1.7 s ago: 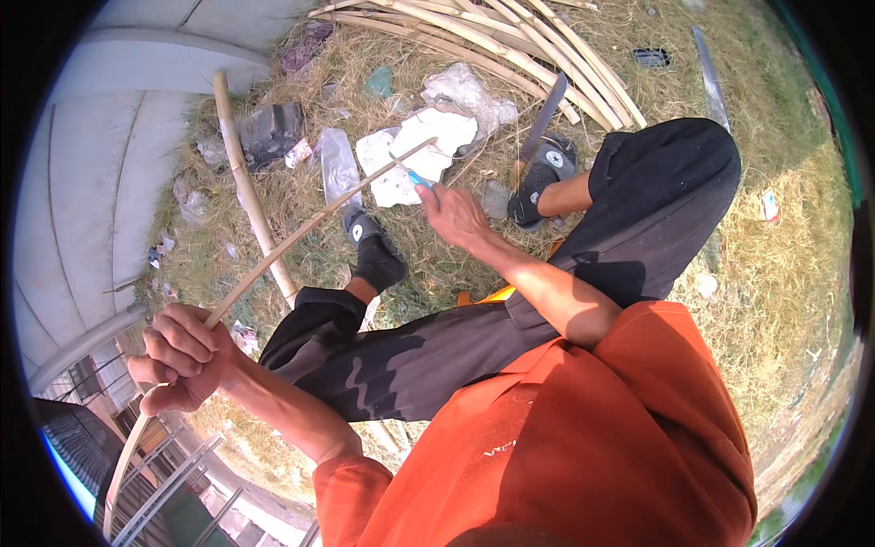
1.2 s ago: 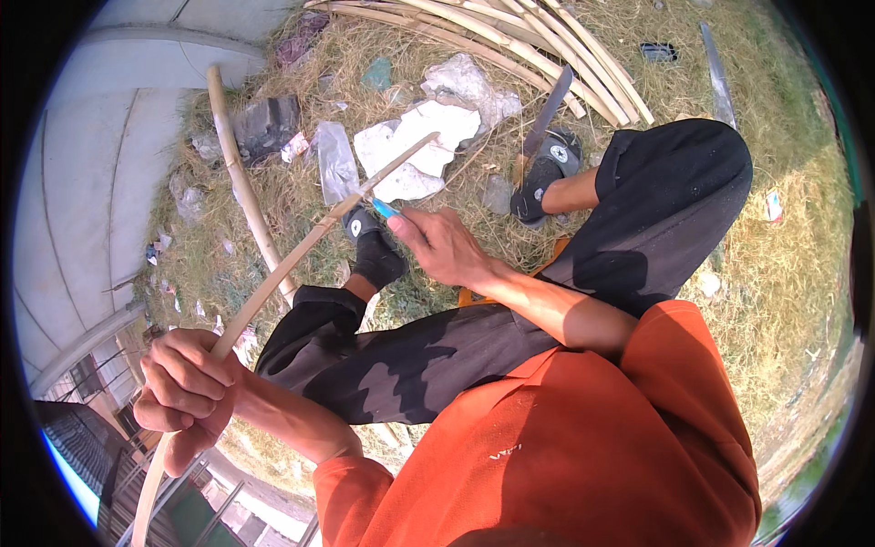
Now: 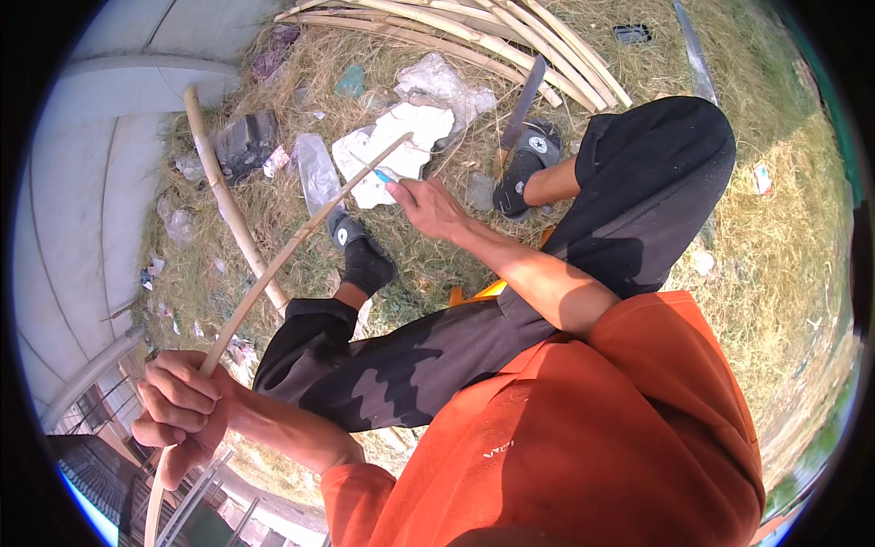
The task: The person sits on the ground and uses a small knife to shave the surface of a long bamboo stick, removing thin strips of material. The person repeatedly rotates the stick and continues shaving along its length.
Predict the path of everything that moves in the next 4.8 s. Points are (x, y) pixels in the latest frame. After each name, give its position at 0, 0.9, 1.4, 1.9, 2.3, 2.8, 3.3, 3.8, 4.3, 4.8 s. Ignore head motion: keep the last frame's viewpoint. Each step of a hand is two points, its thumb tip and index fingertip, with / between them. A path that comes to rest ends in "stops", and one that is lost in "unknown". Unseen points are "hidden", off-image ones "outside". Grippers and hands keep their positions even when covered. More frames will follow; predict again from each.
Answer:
long split bamboo strip: (257, 289) (265, 269) (260, 273) (247, 276) (238, 276) (227, 272) (233, 276) (244, 292) (243, 273) (226, 283)
blue utility knife: (384, 178) (427, 144) (408, 158) (414, 146) (414, 148) (427, 131) (422, 136) (404, 163) (434, 146) (345, 217)
left hand: (172, 492)/(176, 432) (167, 486)/(174, 428) (165, 479)/(170, 420) (151, 457)/(166, 412) (129, 424)/(156, 397) (118, 391)/(148, 381) (132, 420)/(156, 393) (172, 444)/(180, 419) (149, 412)/(163, 403) (121, 397)/(156, 397)
right hand: (395, 177)/(409, 193) (431, 149)/(439, 170) (411, 162)/(423, 178) (422, 147)/(432, 165) (423, 151)/(435, 166) (425, 140)/(437, 158) (426, 146)/(439, 163) (412, 167)/(424, 182) (430, 152)/(442, 173) (355, 225)/(385, 235)

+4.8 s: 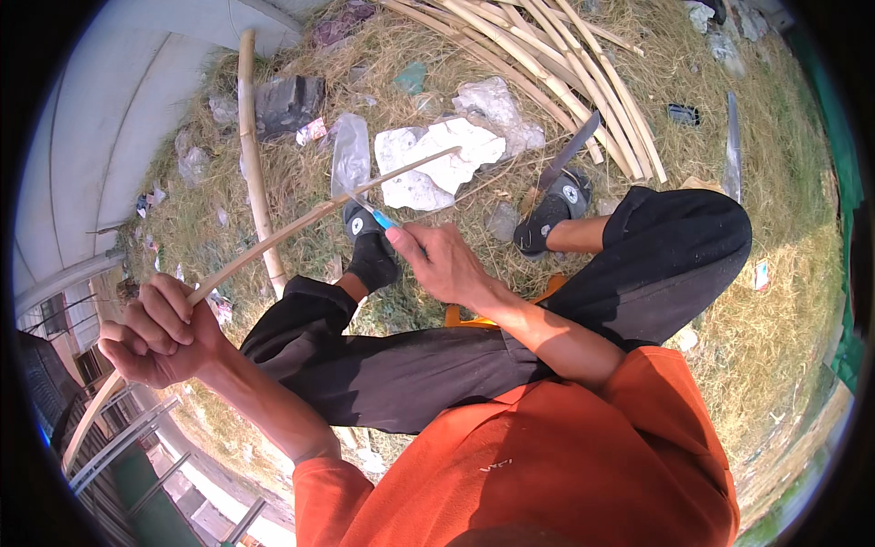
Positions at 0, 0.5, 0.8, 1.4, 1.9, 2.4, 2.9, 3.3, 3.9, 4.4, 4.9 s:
long split bamboo strip: (252, 253) (253, 265) (254, 265) (254, 266) (228, 278) (246, 269) (223, 271) (246, 259) (250, 242) (193, 251) (191, 212)
blue utility knife: (383, 219) (368, 221) (365, 221) (370, 216) (484, 181) (361, 195) (519, 162) (373, 179) (405, 154) (441, 151) (451, 162)
left hand: (102, 346)/(142, 355) (102, 356)/(144, 366) (101, 352)/(144, 361) (100, 365)/(133, 346) (86, 327)/(124, 327) (88, 368)/(136, 343) (77, 337)/(128, 322) (79, 351)/(135, 333) (71, 344)/(129, 338) (54, 263)/(111, 264) unknown
right hand: (393, 231)/(414, 247) (378, 236)/(395, 254) (374, 231)/(392, 247) (372, 229)/(392, 234) (457, 188)/(459, 209) (369, 211)/(397, 225) (513, 179)/(519, 200) (382, 195)/(409, 221) (409, 164)/(431, 185) (445, 162)/(462, 176) (458, 169)/(464, 192)

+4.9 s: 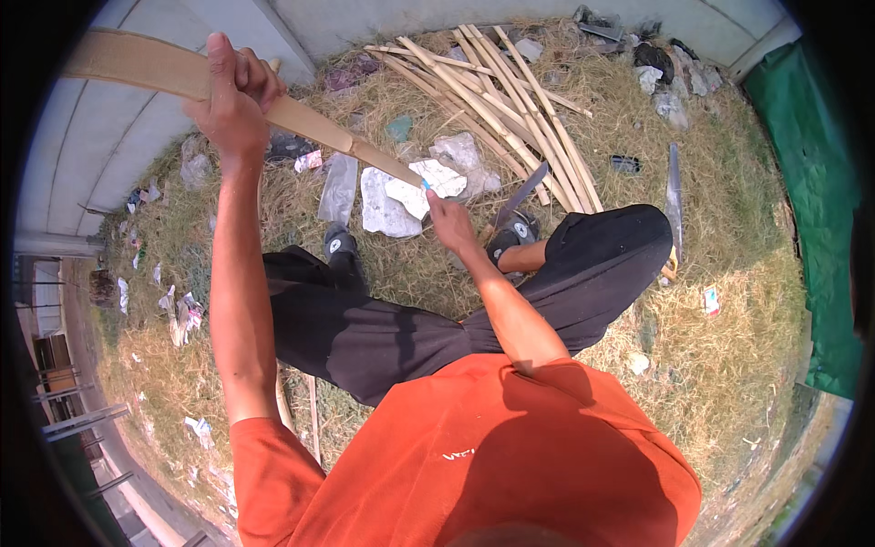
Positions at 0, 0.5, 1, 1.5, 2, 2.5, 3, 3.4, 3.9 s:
long split bamboo strip: (290, 115) (313, 101) (333, 102) (303, 112) (315, 114) (316, 100) (319, 112) (328, 116) (324, 105)
blue utility knife: (425, 187) (401, 171) (402, 172) (426, 184) (427, 183) (438, 192) stops
left hand: (218, 37)/(236, 83) (229, 28)/(249, 70) (269, 36)/(273, 70) (207, 54)/(213, 70) (212, 44)/(240, 70) (208, 33)/(254, 47) (213, 53)/(261, 50) (219, 50)/(269, 53) (223, 34)/(277, 50)
right hand: (430, 191)/(433, 215) (402, 178)/(411, 202) (408, 174)/(419, 196) (432, 188)/(435, 209) (435, 190)/(445, 203) (440, 201)/(447, 211) (437, 199)/(446, 203) (441, 210)/(447, 216) (446, 205)/(454, 209)

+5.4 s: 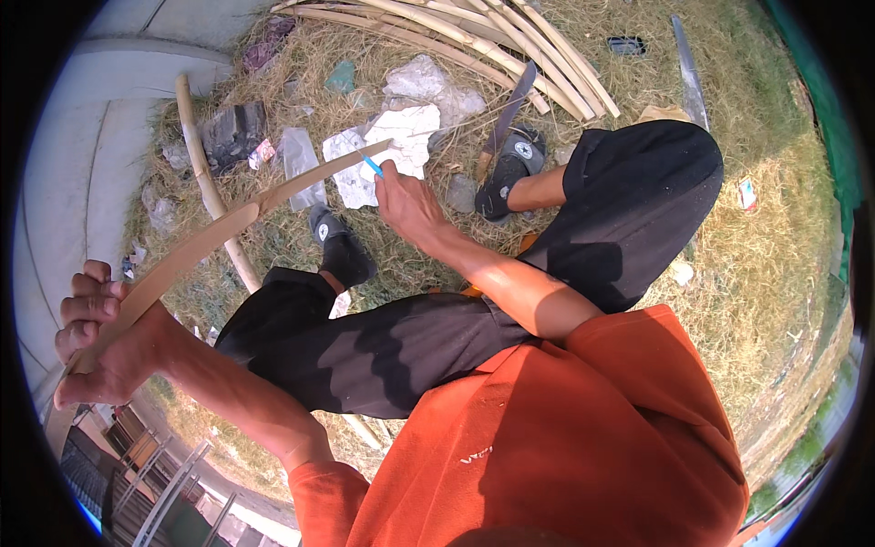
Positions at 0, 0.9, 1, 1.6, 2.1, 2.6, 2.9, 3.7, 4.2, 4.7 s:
long split bamboo strip: (198, 246) (181, 266) (181, 263) (189, 259) (143, 284) (202, 256) (199, 256) (206, 264) (218, 266) (216, 274)
blue utility knife: (373, 167) (376, 142) (395, 135) (426, 149) (425, 147) (395, 169) (389, 160) (416, 130) (446, 118) (411, 142)
left hand: (73, 409)/(91, 337) (81, 390)/(103, 326) (71, 386)/(96, 318) (82, 365)/(110, 309) unknown
right hand: (389, 183)/(398, 183) (385, 149)/(390, 149) (402, 143)/(407, 144) (437, 164)/(442, 158) (431, 156)/(440, 157) (404, 191)/(410, 180) (398, 176)/(404, 172) (395, 132)/(399, 141) (422, 122)/(419, 127) (429, 150)/(424, 142)

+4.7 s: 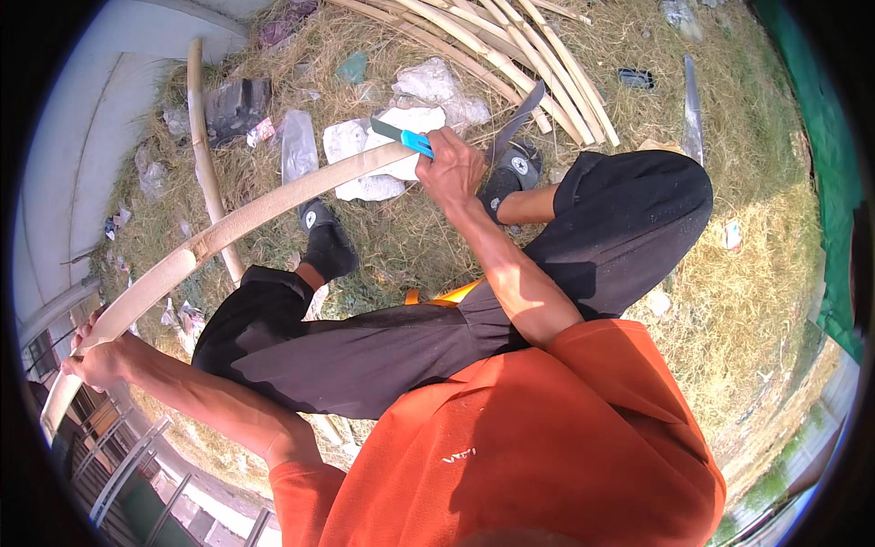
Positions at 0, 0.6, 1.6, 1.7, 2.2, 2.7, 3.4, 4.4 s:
long split bamboo strip: (205, 243) (185, 254) (200, 272) (196, 269) (199, 270) (212, 267) (218, 264) (252, 265)
blue utility knife: (416, 142) (448, 103) (336, 212) (341, 200) (364, 186) (304, 223) (338, 196) (381, 180)
left hand: (65, 365)/(79, 341) (67, 364)/(87, 305) (77, 425)/(91, 350) (73, 408)/(91, 338) (91, 434)/(104, 354) (116, 476)/(123, 381) (122, 480)/(127, 388) (131, 494)/(141, 418)
right hand: (432, 152)/(429, 145) (424, 121)/(449, 109) (347, 228)/(355, 219) (359, 215)/(367, 209) (369, 200)/(378, 197) (326, 233)/(333, 223) (353, 200)/(362, 198) (390, 192)/(398, 189)

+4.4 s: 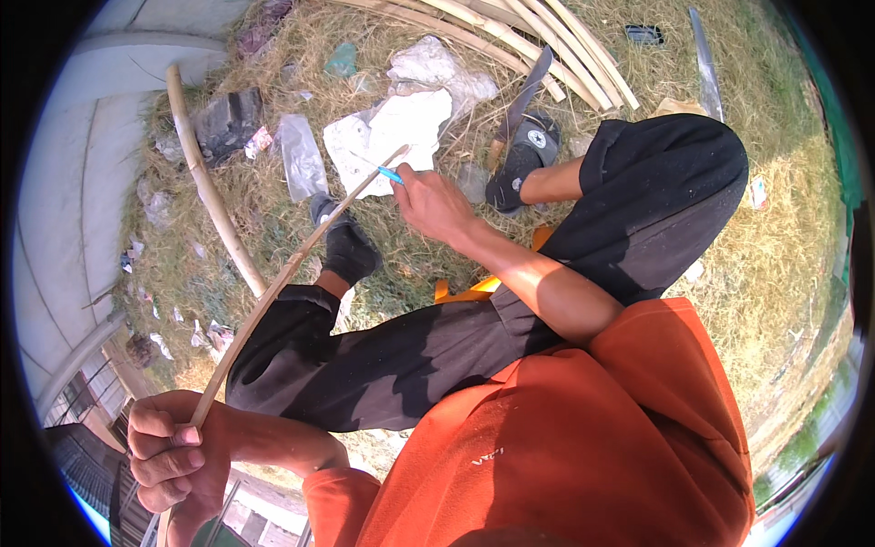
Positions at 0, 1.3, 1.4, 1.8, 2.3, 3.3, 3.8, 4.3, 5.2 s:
long split bamboo strip: (262, 304) (155, 362) (134, 347) (176, 93) (43, 188) (142, 505) (133, 520) (109, 479) (170, 467)
blue utility knife: (390, 175) (372, 173) (394, 164) outside hidden (233, 309) (405, 226) (211, 334) (245, 358)
left hand: outside/(184, 487) (88, 447)/(83, 433) (84, 442)/(72, 426) (134, 229)/(157, 172) unknown
right hand: (401, 187)/(410, 182) (349, 190)/(357, 190) (356, 181)/(349, 204) outside (41, 206)/(63, 150) (278, 329)/(269, 312) (398, 249)/(391, 226) (257, 363)/(235, 334) (258, 377)/(290, 356)

